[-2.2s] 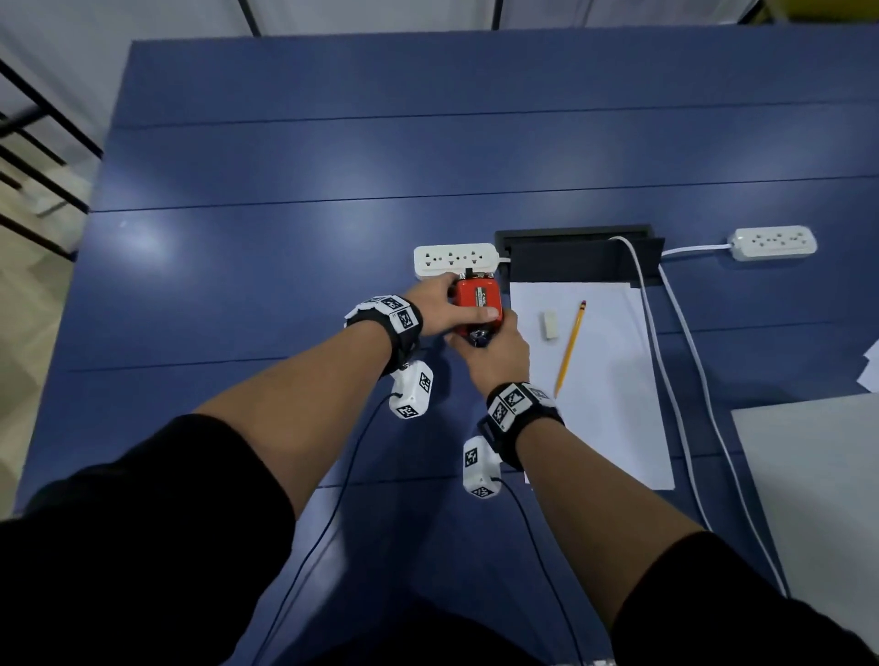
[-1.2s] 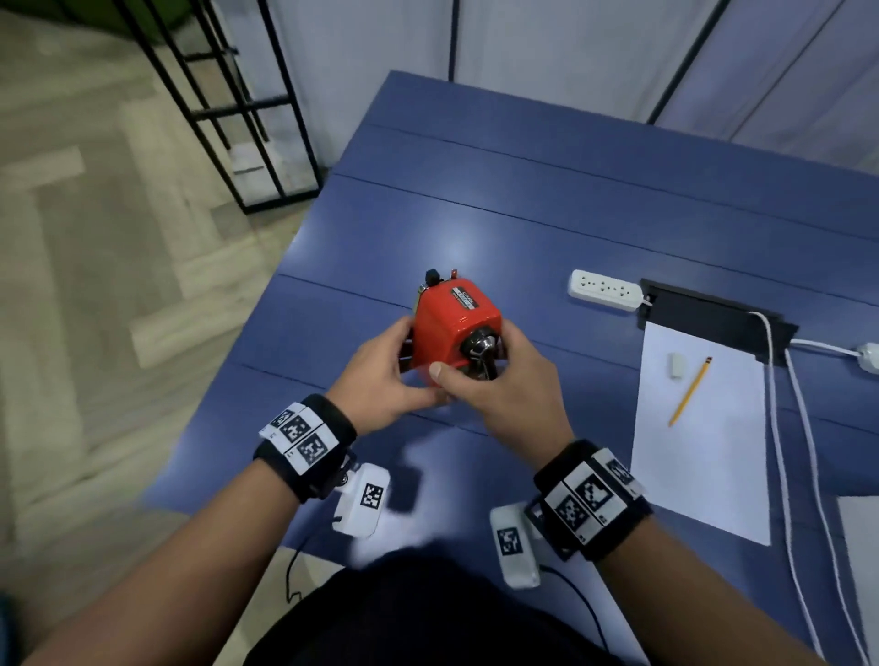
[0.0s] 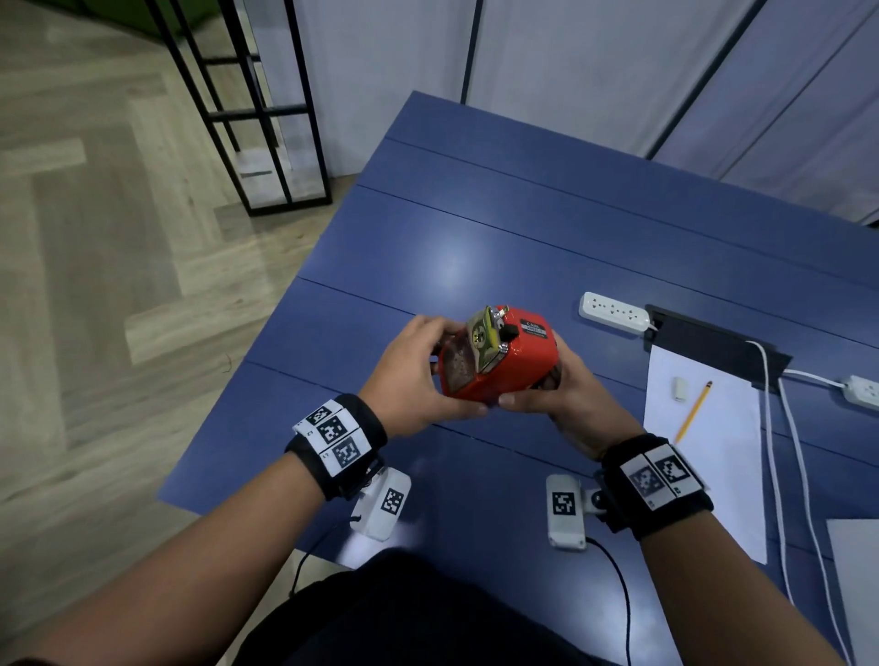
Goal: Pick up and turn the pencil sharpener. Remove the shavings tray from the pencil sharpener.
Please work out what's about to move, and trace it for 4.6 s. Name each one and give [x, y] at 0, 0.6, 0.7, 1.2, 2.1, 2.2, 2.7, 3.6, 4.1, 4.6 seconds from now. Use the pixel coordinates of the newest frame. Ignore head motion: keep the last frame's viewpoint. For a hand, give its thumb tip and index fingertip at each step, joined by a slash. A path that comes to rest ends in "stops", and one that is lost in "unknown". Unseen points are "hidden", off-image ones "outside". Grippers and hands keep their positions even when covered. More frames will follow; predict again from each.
red pencil sharpener: [500, 356] [477, 378] [474, 389] [435, 443] [427, 443] [431, 446] [435, 444] [443, 453] [444, 454] [451, 456]
clear plastic shavings tray: [457, 365] [442, 409] [444, 422] [445, 454] [445, 498] [453, 500] [460, 496] [465, 493] [468, 500] [474, 513]
left hand: [488, 411]/[470, 340] [473, 438]/[436, 380] [454, 446]/[430, 385] [425, 500]/[421, 445] [429, 516]/[412, 478] [434, 518]/[414, 477] [432, 510]/[416, 489] [435, 518]/[448, 451] [435, 518]/[448, 452] [437, 519]/[456, 455]
right hand: [500, 408]/[504, 333] [463, 420]/[492, 340] [469, 432]/[487, 351] [448, 493]/[426, 413] [453, 525]/[465, 472] [449, 525]/[462, 479] [442, 521]/[464, 476] [443, 517]/[464, 471] [453, 521]/[477, 476] [464, 537]/[492, 496]

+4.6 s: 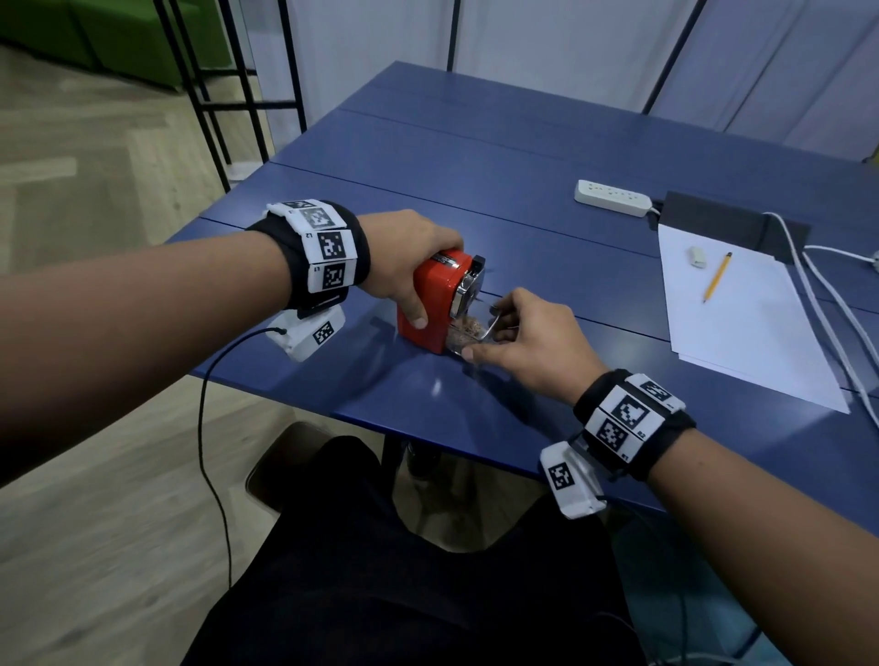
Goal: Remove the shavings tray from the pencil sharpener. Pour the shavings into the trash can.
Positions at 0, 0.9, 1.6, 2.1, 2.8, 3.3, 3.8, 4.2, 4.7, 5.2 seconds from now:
red pencil sharpener: [441, 298] [456, 280] [454, 282] [454, 282] [454, 282] hidden hidden hidden hidden hidden
clear plastic shavings tray: [472, 331] [512, 362] [417, 387] [310, 440] [269, 474] [278, 467] [294, 481] [305, 474] stops
left hand: [424, 330]/[446, 263] [446, 344]/[441, 231] [400, 425]/[397, 361] [284, 485]/[291, 408] [227, 494]/[238, 415] [252, 424]/[239, 420] [246, 429]/[235, 429] [240, 450]/[230, 454] stops
right hand: [461, 354]/[494, 316] [504, 398]/[545, 328] [426, 425]/[440, 357] [354, 439]/[349, 441] [291, 474]/[291, 477] [293, 465]/[300, 467] [298, 479]/[308, 484] [306, 478]/[323, 468] [305, 482]/[325, 463] [310, 493]/[319, 469]

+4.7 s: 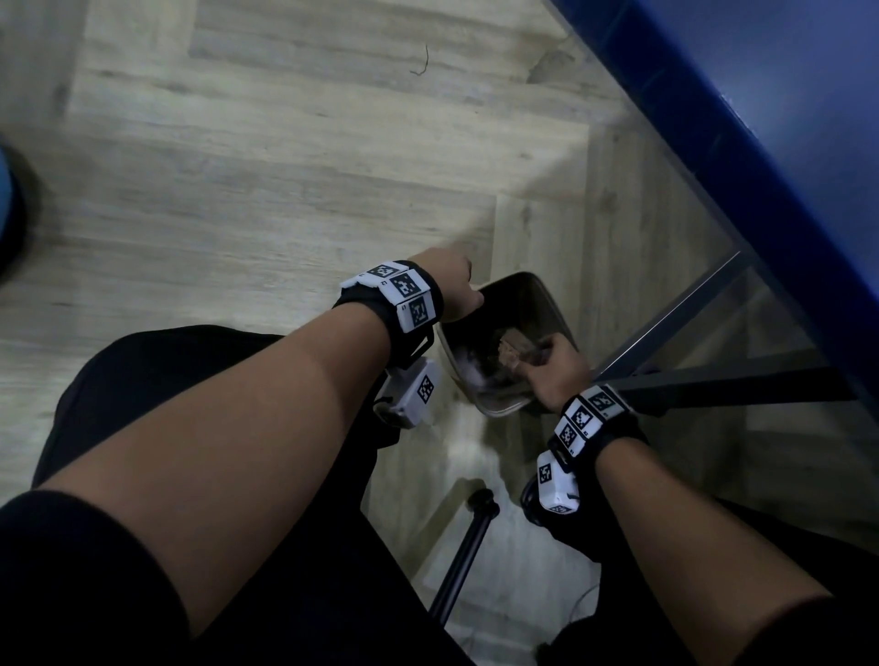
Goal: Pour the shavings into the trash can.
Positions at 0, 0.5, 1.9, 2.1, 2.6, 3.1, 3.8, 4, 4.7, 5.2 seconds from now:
clear plastic shavings tray: [519, 352] [512, 357] [520, 349] [516, 351] [517, 347] [517, 349] [500, 348] [495, 347] [480, 321] [481, 361]
left hand: [481, 291]/[456, 279] [483, 290]/[459, 276] [494, 297]/[466, 288] [495, 296]/[466, 287] [497, 295]/[467, 285] [497, 298]/[470, 285] [497, 299]/[471, 288] [498, 302]/[472, 290] [501, 238]/[473, 243] [400, 363]/[486, 241]
right hand: [508, 362]/[535, 349] [506, 378]/[526, 353] [515, 379]/[534, 348] [514, 379]/[533, 348] [513, 378]/[531, 347] [519, 378]/[532, 346] [500, 369]/[520, 350] [496, 365]/[517, 349] [500, 336]/[510, 325] [522, 370]/[515, 386]

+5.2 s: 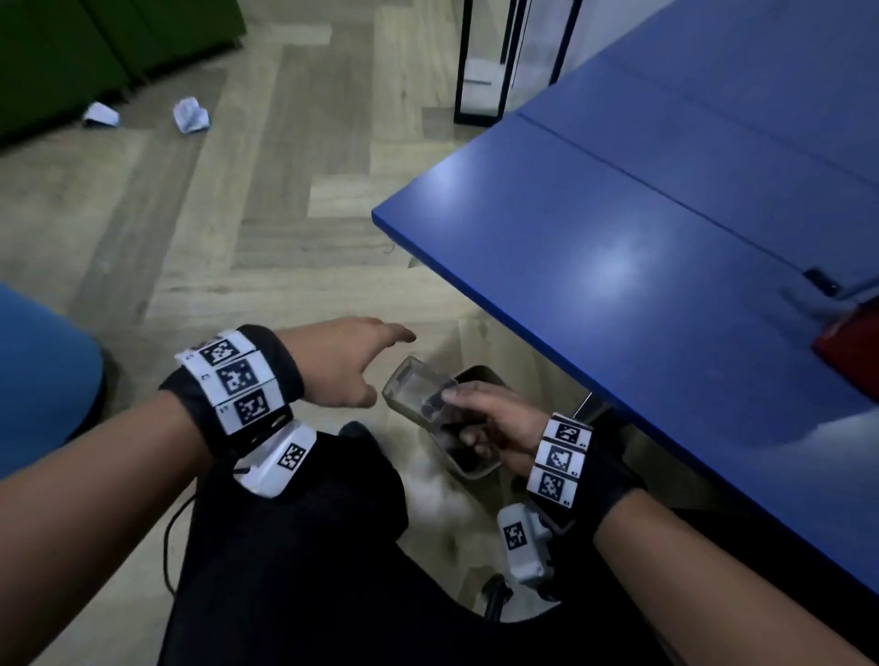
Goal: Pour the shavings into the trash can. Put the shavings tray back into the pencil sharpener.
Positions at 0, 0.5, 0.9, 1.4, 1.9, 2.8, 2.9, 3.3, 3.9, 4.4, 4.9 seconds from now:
red pencil sharpener: [852, 346] [852, 346] [852, 346] [852, 346] outside [820, 359] [826, 373] [833, 378] [842, 377] [839, 379] [847, 379]
clear plastic shavings tray: [422, 393] [429, 442] [665, 523] outside outside outside outside outside outside outside outside
left hand: [375, 392]/[412, 330] [398, 493]/[435, 379] [633, 560]/[653, 436] outside outside outside outside outside outside outside outside
right hand: [444, 393]/[444, 405] [478, 441]/[454, 447] [748, 528]/[706, 539] outside outside outside outside outside outside outside outside

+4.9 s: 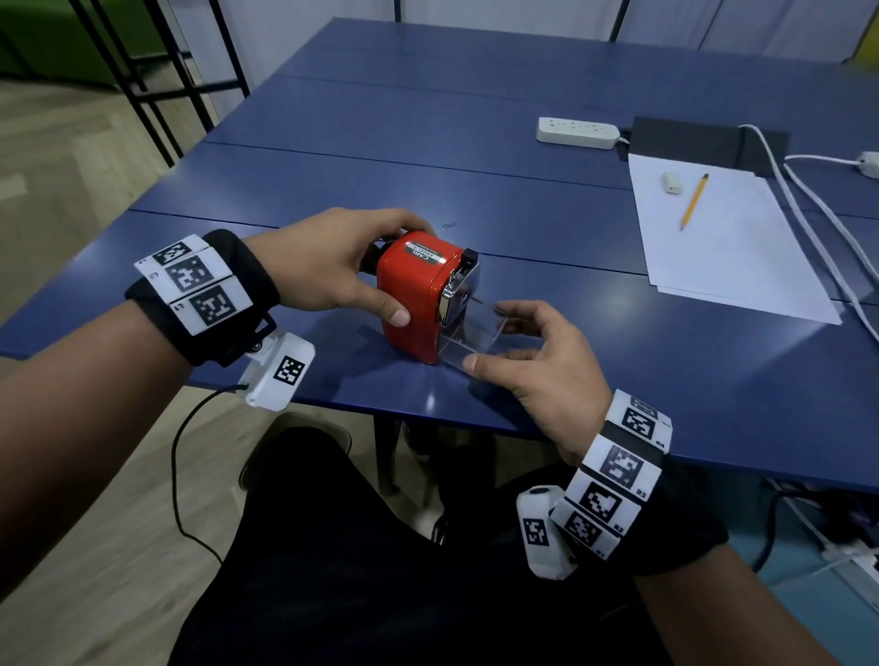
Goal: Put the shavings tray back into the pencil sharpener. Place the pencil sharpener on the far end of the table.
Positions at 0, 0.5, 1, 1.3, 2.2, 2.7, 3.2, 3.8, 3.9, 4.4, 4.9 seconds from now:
red pencil sharpener: [424, 294] [425, 295] [423, 296] [422, 293] [424, 292] [425, 291] [423, 286] [426, 280] [428, 279] [486, 266] [559, 232]
clear plastic shavings tray: [470, 334] [469, 335] [469, 334] [469, 332] [463, 329] [462, 328] [455, 325] [456, 318] [457, 317] [511, 297] [589, 265]
left hand: [410, 321]/[434, 240] [411, 324]/[433, 243] [410, 323]/[433, 243] [410, 324]/[433, 241] [406, 337]/[418, 230] [399, 343]/[409, 295] [408, 345]/[413, 289] [412, 342]/[418, 292] [412, 340]/[421, 290] [449, 317]/[441, 246] [455, 348]/[436, 284]
right hand: [466, 363]/[494, 309] [460, 362]/[491, 307] [461, 362]/[490, 307] [460, 363]/[488, 304] [448, 353]/[483, 290] [457, 356]/[483, 314] [445, 350]/[472, 317] [405, 349]/[456, 283] [403, 337]/[457, 285] [460, 305]/[510, 276] [535, 264]/[592, 239]

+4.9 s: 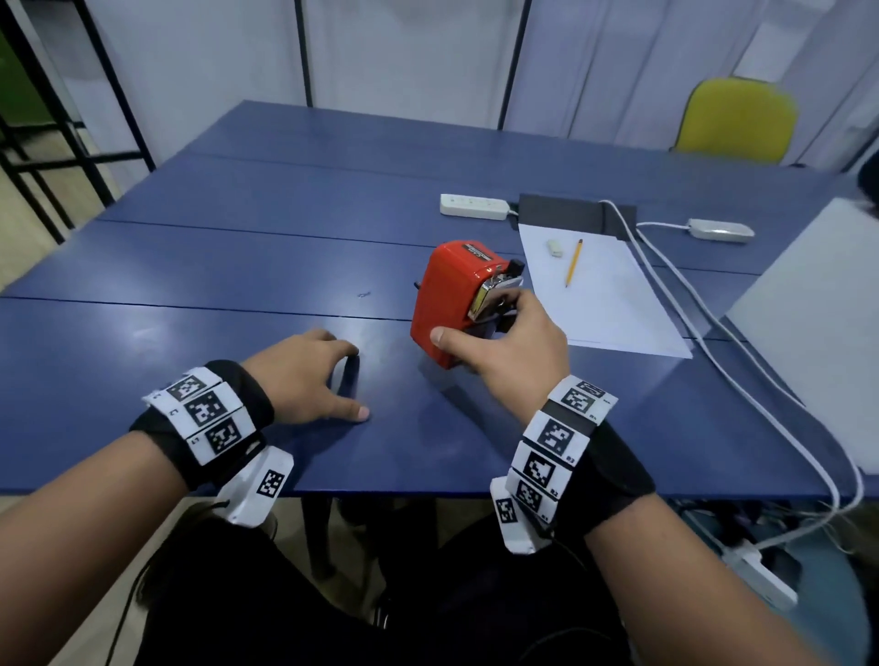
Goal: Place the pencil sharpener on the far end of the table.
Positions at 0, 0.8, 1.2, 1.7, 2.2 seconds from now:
red pencil sharpener: [461, 298] [504, 211] [503, 196] [491, 203] [494, 207]
right hand: [439, 332]/[487, 306] [482, 229]/[533, 223] [484, 212]/[532, 206] [474, 225]/[517, 214] [468, 218]/[519, 219]

